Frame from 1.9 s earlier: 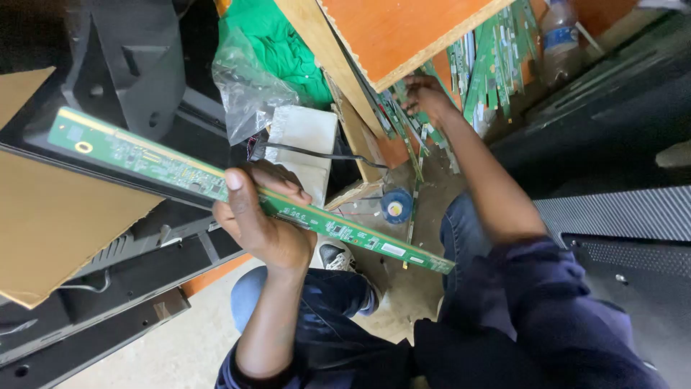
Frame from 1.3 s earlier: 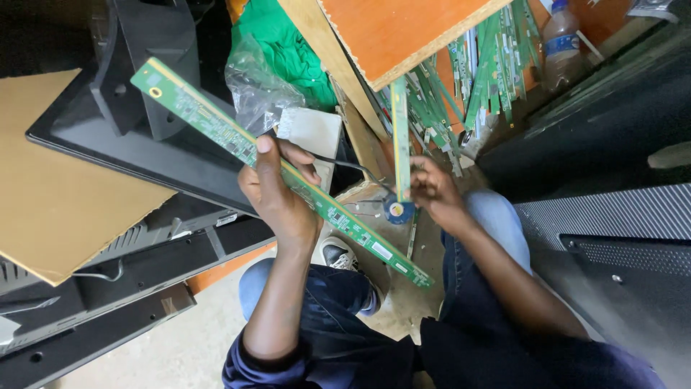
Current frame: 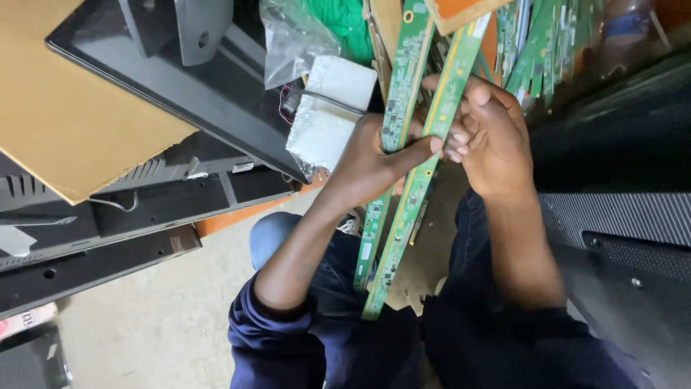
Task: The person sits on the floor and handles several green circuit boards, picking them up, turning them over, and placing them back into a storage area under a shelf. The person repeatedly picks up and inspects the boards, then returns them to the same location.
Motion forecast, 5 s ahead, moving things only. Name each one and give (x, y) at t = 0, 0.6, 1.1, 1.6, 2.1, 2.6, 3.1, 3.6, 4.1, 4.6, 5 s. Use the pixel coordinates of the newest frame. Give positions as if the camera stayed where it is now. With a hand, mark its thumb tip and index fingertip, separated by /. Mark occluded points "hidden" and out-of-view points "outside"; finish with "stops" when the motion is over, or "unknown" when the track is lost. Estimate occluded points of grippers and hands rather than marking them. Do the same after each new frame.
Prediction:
long green circuit board with gold edge: (390, 151) (394, 151) (395, 154) (305, 125) (259, 153) (235, 159) (269, 146) (305, 133) (298, 136) (311, 139) (311, 142)
long light-green circuit board with gold edge: (424, 164) (424, 177) (424, 187) (434, 156) (360, 91) (317, 100) (297, 120) (337, 118) (337, 120) (350, 120) (342, 128)
left hand: (441, 141)/(428, 163) (442, 144)/(456, 151) (441, 144)/(453, 153) (345, 118)/(369, 139) (220, 145)/(271, 70) (165, 101)/(216, 77) (291, 97)/(315, 125) (277, 100)/(307, 80) (270, 108)/(310, 113) (283, 99)/(310, 96) (285, 97)/(303, 98)
right hand: (476, 91)/(428, 83) (448, 94)/(432, 97) (450, 92)/(433, 92) (537, 66)/(521, 55) (485, 106)/(490, 88) (621, 122)/(498, 98) (421, 178)/(380, 141) (353, 170)/(336, 138) (350, 166)/(333, 129) (363, 160)/(352, 126) (359, 163)/(348, 131)

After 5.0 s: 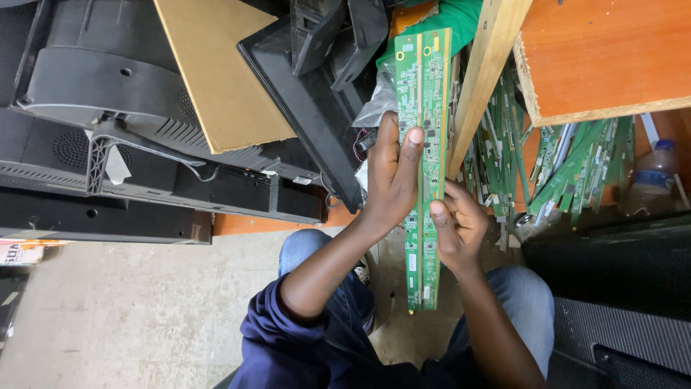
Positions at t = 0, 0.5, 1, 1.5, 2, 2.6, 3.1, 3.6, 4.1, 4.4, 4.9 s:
long green circuit board with gold edge: (411, 171) (411, 173) (410, 174) (416, 171) (424, 164) (417, 172) (406, 169) (404, 169) (396, 169) stops
long light-green circuit board with gold edge: (434, 170) (432, 172) (432, 174) (437, 177) (444, 175) (439, 176) (428, 171) (426, 171) (418, 170) stops
left hand: (409, 132)/(417, 138) (410, 132)/(418, 134) (412, 136)/(417, 139) (400, 133)/(425, 138) (416, 149)/(429, 158) (429, 163)/(421, 178) (418, 142)/(420, 151) (416, 135)/(414, 153) (406, 130)/(409, 122) (402, 130)/(397, 97) (402, 125)/(410, 112)
right hand: (432, 203)/(431, 175) (429, 206)/(427, 182) (425, 209)/(422, 210) (417, 207)/(420, 220) (424, 201)/(439, 226) (420, 203)/(432, 223) (415, 216)/(421, 232) (409, 215)/(427, 236) (411, 229)/(406, 226) (412, 243)/(401, 224) (429, 216)/(436, 243)

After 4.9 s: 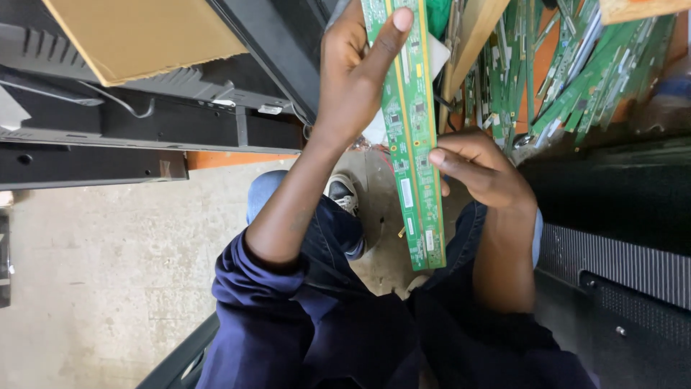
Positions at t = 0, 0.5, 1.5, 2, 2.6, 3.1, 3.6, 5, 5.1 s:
long green circuit board with gold edge: (392, 97) (395, 118) (400, 121) (405, 75) (418, 71) (420, 62) (432, 54) (438, 41) (440, 41)
long light-green circuit board with gold edge: (419, 97) (421, 120) (423, 122) (555, 75) (547, 40) hidden hidden hidden hidden
left hand: (402, 20)/outside (405, 71)/(398, 90) (370, 70)/(359, 91) (415, 12)/(408, 28) outside/(431, 25) (417, 7)/(451, 30) (434, 12)/(453, 42) (442, 23)/(457, 55) (443, 24)/(460, 57)
right hand: (432, 155)/(439, 187) (431, 141)/(435, 173) (421, 157)/(410, 151) (502, 105)/(492, 101) (518, 91)/(519, 86) (528, 100)/(536, 80) (544, 76)/(562, 47) (557, 56)/(537, 67) (567, 55)/(547, 73)

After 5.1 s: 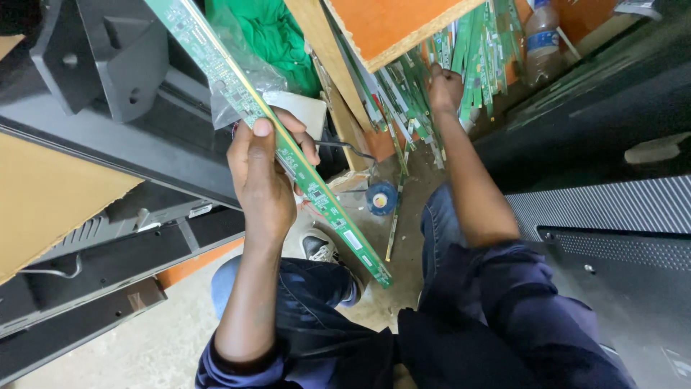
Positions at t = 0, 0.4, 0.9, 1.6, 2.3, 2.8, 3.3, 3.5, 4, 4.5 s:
narrow green circuit strip: hidden hidden hidden hidden (406, 91) (408, 90) (409, 92) (411, 91) (421, 83) (461, 50)
right hand: (435, 62)/(427, 81) (449, 83)/(494, 58) (399, 109)/(401, 106) (400, 99)/(397, 98) (412, 65)/(388, 80) (413, 67)/(390, 82) (415, 66)/(392, 82) (416, 65)/(392, 79) (419, 80)/(413, 56) (469, 53)/(463, 46)

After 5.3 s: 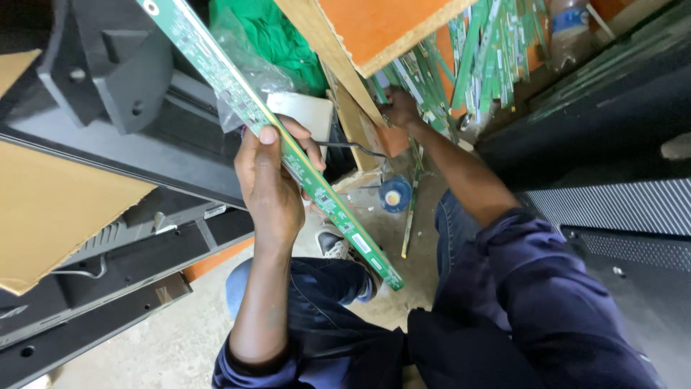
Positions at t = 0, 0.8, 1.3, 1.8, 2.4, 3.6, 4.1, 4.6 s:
left hand: (266, 131)/(304, 133) (266, 131)/(306, 133) (266, 131)/(305, 140) (268, 131)/(306, 140) (263, 134)/(304, 137) (278, 129)/(317, 136) stops
right hand: (373, 105)/(381, 100) (398, 78)/(394, 94) (425, 71)/(429, 58) (443, 74)/(426, 85) (392, 101)/(398, 103) (425, 79)/(431, 86) (418, 86)/(419, 87) (446, 57)/(446, 43)

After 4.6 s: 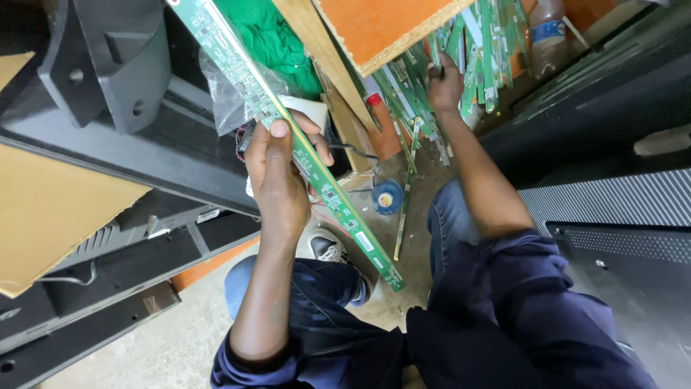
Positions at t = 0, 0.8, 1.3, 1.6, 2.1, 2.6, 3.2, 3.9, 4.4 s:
left hand: (277, 124)/(313, 132) (282, 130)/(317, 133) (282, 130)/(317, 133) (283, 125)/(318, 131) (281, 125)/(318, 134) (291, 128)/(327, 139) (285, 126)/(322, 135) stops
right hand: (433, 65)/(433, 52) (410, 103)/(413, 103) (412, 104)/(414, 108) (415, 93)/(415, 94) (481, 69)/(485, 58) (393, 99)/(392, 75) (404, 91)/(400, 85) (437, 75)/(429, 75) (434, 66)/(429, 74)

